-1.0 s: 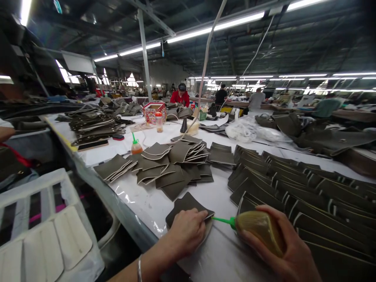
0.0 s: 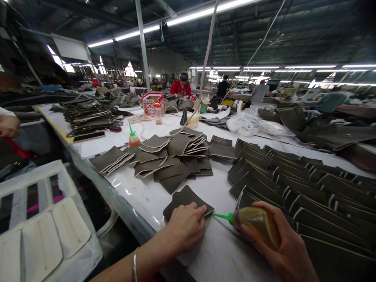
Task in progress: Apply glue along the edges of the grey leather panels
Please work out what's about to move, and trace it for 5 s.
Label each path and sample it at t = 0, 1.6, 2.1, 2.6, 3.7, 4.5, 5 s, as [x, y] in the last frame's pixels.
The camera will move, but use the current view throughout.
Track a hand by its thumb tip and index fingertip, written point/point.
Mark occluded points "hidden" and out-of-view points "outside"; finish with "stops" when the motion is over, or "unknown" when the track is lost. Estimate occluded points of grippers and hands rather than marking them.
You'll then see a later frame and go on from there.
glue squeeze bottle with green nozzle: [256, 225] [252, 254] hidden hidden [251, 237] [254, 220] [266, 225]
left hand: [202, 216]/[205, 217] [200, 216]/[205, 209] [199, 215]/[204, 209] [199, 214]/[207, 211] [199, 215]/[207, 210] [203, 213]/[208, 215] [201, 213]/[208, 212]
right hand: [247, 221]/[254, 206] [242, 247]/[250, 229] unknown

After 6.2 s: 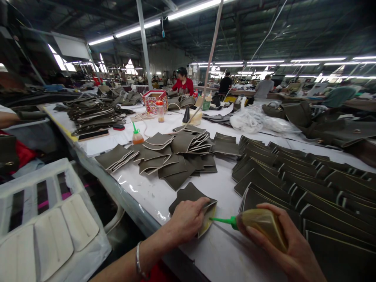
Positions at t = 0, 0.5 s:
glue squeeze bottle with green nozzle: [261, 227] [301, 232]
grey leather panel: [192, 204] [198, 211]
left hand: [202, 211]/[212, 202] [194, 201]/[199, 195]
right hand: [250, 223]/[258, 208] [307, 221]/[293, 214]

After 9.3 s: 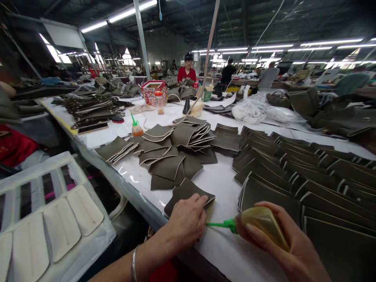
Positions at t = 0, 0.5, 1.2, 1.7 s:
glue squeeze bottle with green nozzle: [261, 228] [262, 233] [265, 223] [263, 215]
right hand: [250, 222]/[256, 207] [251, 230]/[255, 213] [253, 222]/[262, 206] [252, 212]/[260, 198]

